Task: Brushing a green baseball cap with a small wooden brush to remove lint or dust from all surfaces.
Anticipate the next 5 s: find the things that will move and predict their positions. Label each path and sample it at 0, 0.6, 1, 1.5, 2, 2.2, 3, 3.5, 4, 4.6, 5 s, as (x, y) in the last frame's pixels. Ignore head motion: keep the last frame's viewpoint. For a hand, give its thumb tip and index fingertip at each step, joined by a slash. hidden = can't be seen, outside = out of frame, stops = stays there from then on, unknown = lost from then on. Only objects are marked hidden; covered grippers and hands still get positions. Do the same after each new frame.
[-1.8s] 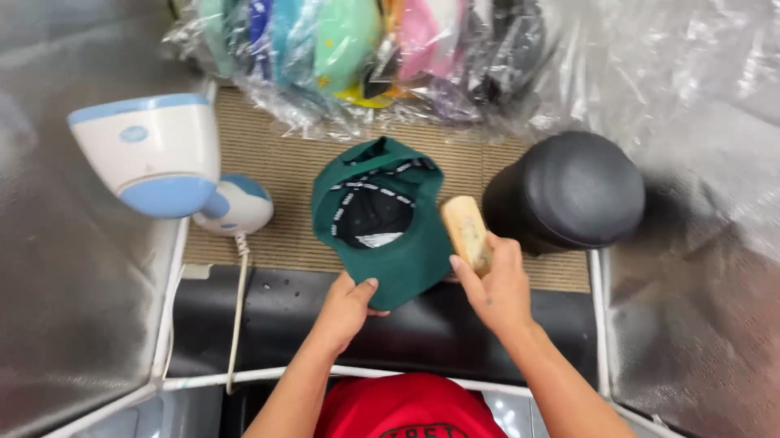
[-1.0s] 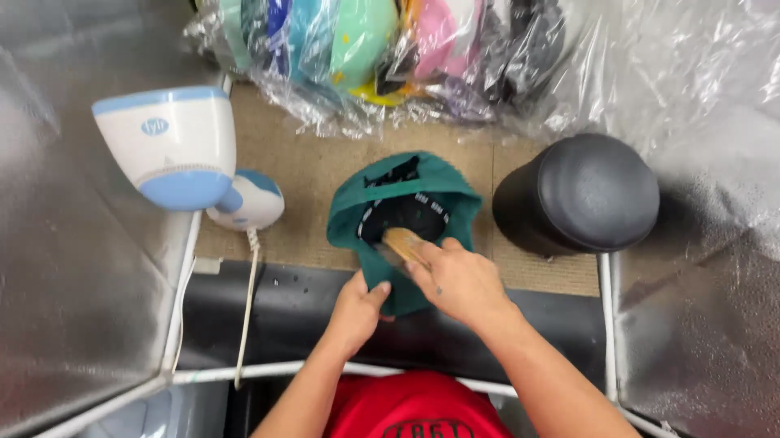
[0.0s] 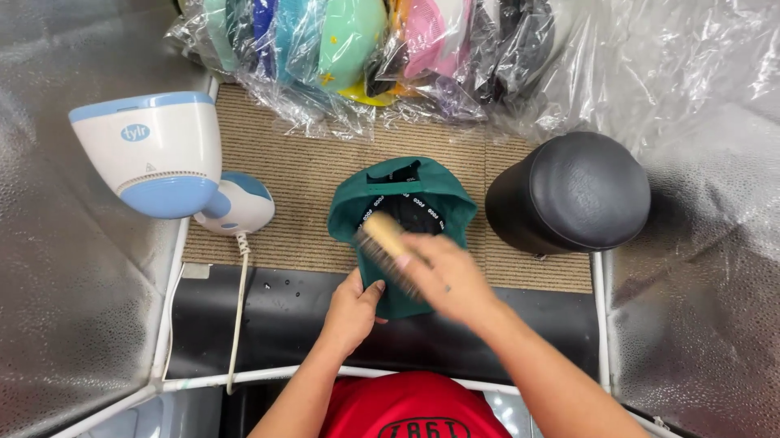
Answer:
green baseball cap: (402, 224) (403, 233) (403, 245) (405, 239) (399, 231) (404, 227) (409, 240) (408, 238) (410, 245) (409, 244) (408, 236)
small wooden brush: (392, 246) (386, 243) (396, 230) (398, 210) (409, 246) (389, 260) (421, 260) (387, 229) (416, 204) (414, 216) (388, 253)
left hand: (380, 278)/(387, 278) (377, 283)/(380, 284) (378, 288)/(380, 294) (374, 287)/(378, 291) (376, 284)/(378, 272) (375, 282)/(380, 264) (372, 288)/(372, 292) (369, 285)/(359, 300) (369, 290)/(375, 284) (369, 288)/(374, 285) (366, 283)/(364, 291)
right hand: (401, 258)/(398, 241) (401, 273)/(394, 240) (411, 247)/(415, 222) (405, 231)/(422, 212) (410, 269)/(411, 241) (401, 274)/(394, 248) (427, 281)/(424, 253) (398, 261)/(410, 235) (423, 225)/(434, 204) (408, 229)/(423, 212) (395, 282)/(393, 251)

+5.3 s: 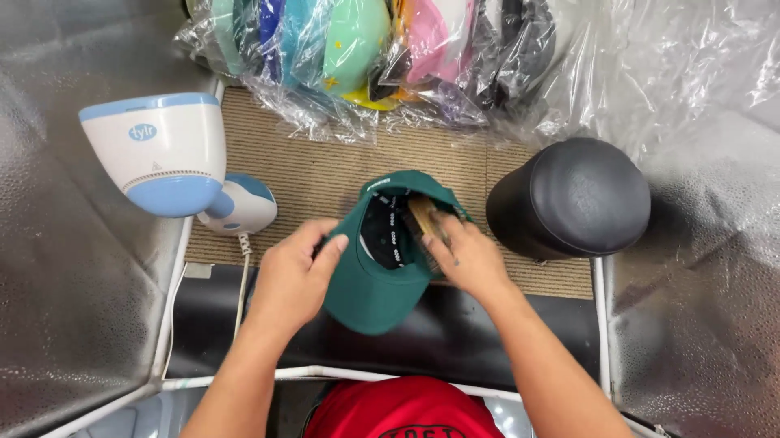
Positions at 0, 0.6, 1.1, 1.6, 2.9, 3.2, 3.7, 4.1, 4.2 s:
green baseball cap: (390, 248) (390, 234) (386, 238) (383, 243) (387, 239) (386, 232) (384, 245) stops
small wooden brush: (428, 221) (389, 251) (421, 206) (412, 222) (411, 269) (404, 277) (433, 216) (406, 244) (440, 225)
left hand: (343, 239)/(343, 226) (353, 265)/(351, 257) (342, 260)/(343, 256) (340, 268)/(330, 262) (346, 272)/(336, 266) (338, 265)/(337, 264) (344, 280)/(342, 277) (343, 274)/(339, 270) (340, 270)/(338, 268)
right hand: (427, 238)/(435, 215) (391, 273)/(392, 248) (416, 233)/(430, 212) (418, 256)/(420, 221) (415, 306)/(416, 267) (414, 308)/(409, 273) (428, 236)/(440, 208) (415, 276)/(419, 242) (438, 250)/(450, 224)

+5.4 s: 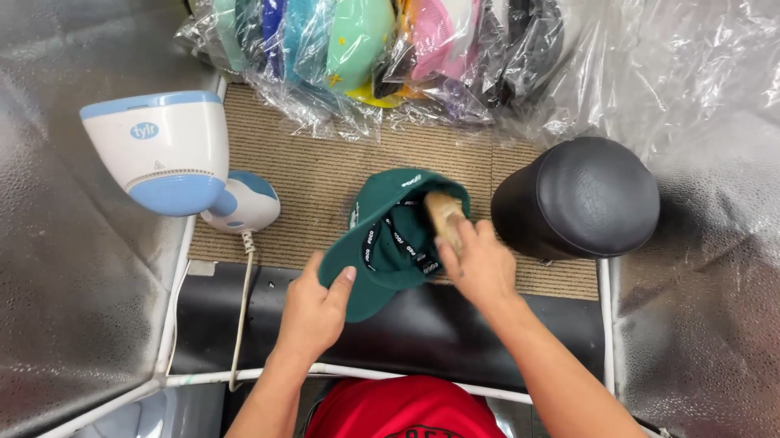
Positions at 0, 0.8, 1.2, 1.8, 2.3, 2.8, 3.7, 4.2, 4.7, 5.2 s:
green baseball cap: (390, 240) (383, 238) (385, 243) (392, 236) (394, 236) (383, 220) (419, 211) (429, 201) stops
small wooden brush: (446, 220) (418, 225) (441, 213) (449, 239) (449, 215) (438, 211) (392, 247) (403, 263) (399, 229) (413, 210)
left hand: (347, 264)/(344, 274) (339, 264)/(339, 261) (344, 271)/(344, 261) (346, 267)/(340, 270) (343, 260)/(336, 260) (334, 248)/(301, 229) (391, 170)/(381, 174) (398, 168)/(391, 176) (401, 173)/(391, 180) (396, 168)/(386, 181)
right hand: (440, 245)/(455, 220) (423, 253)/(432, 232) (427, 238)/(443, 219) (443, 264)/(455, 240) (445, 236)/(462, 220) (433, 235)/(449, 213) (404, 281)/(398, 253) (421, 283)/(408, 261) (408, 253)/(406, 232) (417, 240)/(421, 216)

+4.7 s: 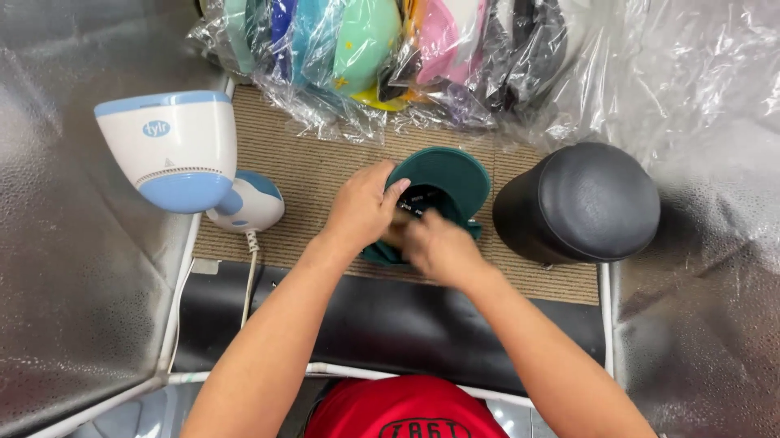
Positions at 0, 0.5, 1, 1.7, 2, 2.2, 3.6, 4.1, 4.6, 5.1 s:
green baseball cap: (429, 204) (427, 204) (424, 212) (426, 220) (432, 218) (433, 216) (431, 205) (439, 219) (425, 220) (429, 216)
small wooden brush: (402, 234) (417, 214) (396, 277) (437, 235) (432, 277) (444, 219) (419, 234) (412, 285) (446, 229) (413, 262)
left hand: (405, 178)/(396, 184) (401, 173)/(391, 185) (417, 180)/(412, 180) (422, 182)/(416, 174) (415, 186)/(413, 185) (421, 191)/(425, 182) (417, 183)/(415, 168) (422, 195)/(423, 181) (430, 196)/(437, 176) (423, 186)/(429, 163)
right hand: (411, 257)/(409, 236) (420, 244)/(424, 221) (409, 296)/(408, 276) (440, 263)/(446, 241) (447, 295)/(441, 268) (444, 247)/(448, 221) (423, 254)/(426, 234) (423, 312)/(418, 285) (448, 263)/(456, 240) (428, 281)/(424, 259)

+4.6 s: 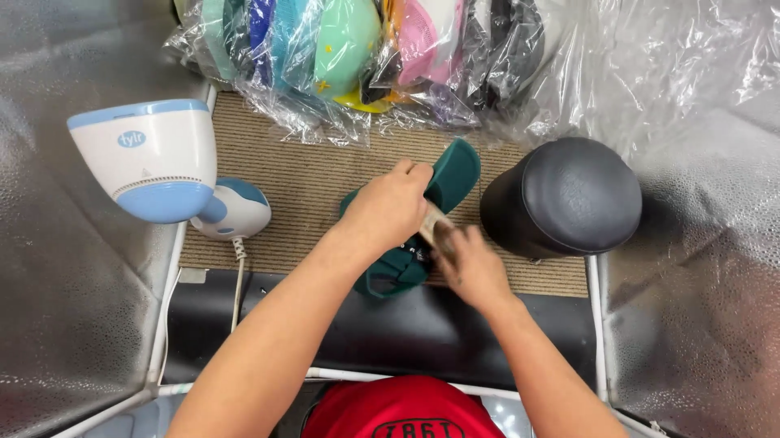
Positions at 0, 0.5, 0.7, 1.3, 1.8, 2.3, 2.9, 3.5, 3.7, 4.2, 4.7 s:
green baseball cap: (412, 221) (416, 217) (416, 216) (417, 220) (417, 211) (419, 207) (415, 222) (412, 215) (412, 213) (417, 220) (417, 223)
small wooden brush: (435, 229) (403, 263) (395, 277) (406, 291) (401, 235) (399, 273) (385, 265) (392, 280) (381, 251) (413, 225) (405, 256)
left hand: (416, 196)/(423, 176) (409, 187)/(414, 164) (407, 187)/(414, 166) (401, 186)/(409, 165) (392, 182)/(399, 161) (393, 175)/(402, 153) (391, 186)/(393, 160) (389, 179)/(394, 155) (386, 183)/(389, 159) (394, 203)/(404, 174) (391, 204)/(404, 174)
right hand: (438, 263)/(446, 239) (418, 282)/(414, 260) (410, 302)/(410, 280) (421, 315)/(412, 288) (414, 260)/(416, 239) (409, 295)/(408, 271) (404, 282)/(404, 262) (402, 300)/(394, 278) (400, 276)/(402, 256) (411, 255)/(421, 236) (407, 278)/(413, 257)

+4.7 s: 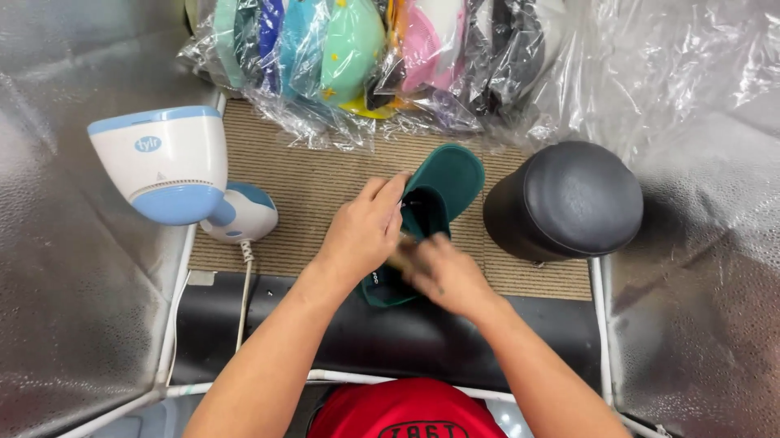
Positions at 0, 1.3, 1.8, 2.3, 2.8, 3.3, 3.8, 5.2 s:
small wooden brush: (408, 258) (399, 284) (401, 253) (440, 225) (404, 254) (403, 282) (426, 217) (393, 233)
left hand: (395, 206)/(407, 176) (410, 201)/(416, 168) (408, 189)/(414, 161) (413, 186)/(415, 161) (413, 187)/(411, 169) (400, 186)/(405, 161) (407, 189)/(413, 159) (386, 188)/(388, 177)
right hand: (410, 279)/(417, 259) (405, 305)/(405, 276) (412, 273)/(408, 243) (446, 257)/(448, 226) (420, 274)/(419, 255) (418, 308)/(405, 278) (429, 247)/(431, 213) (406, 256)/(410, 237)

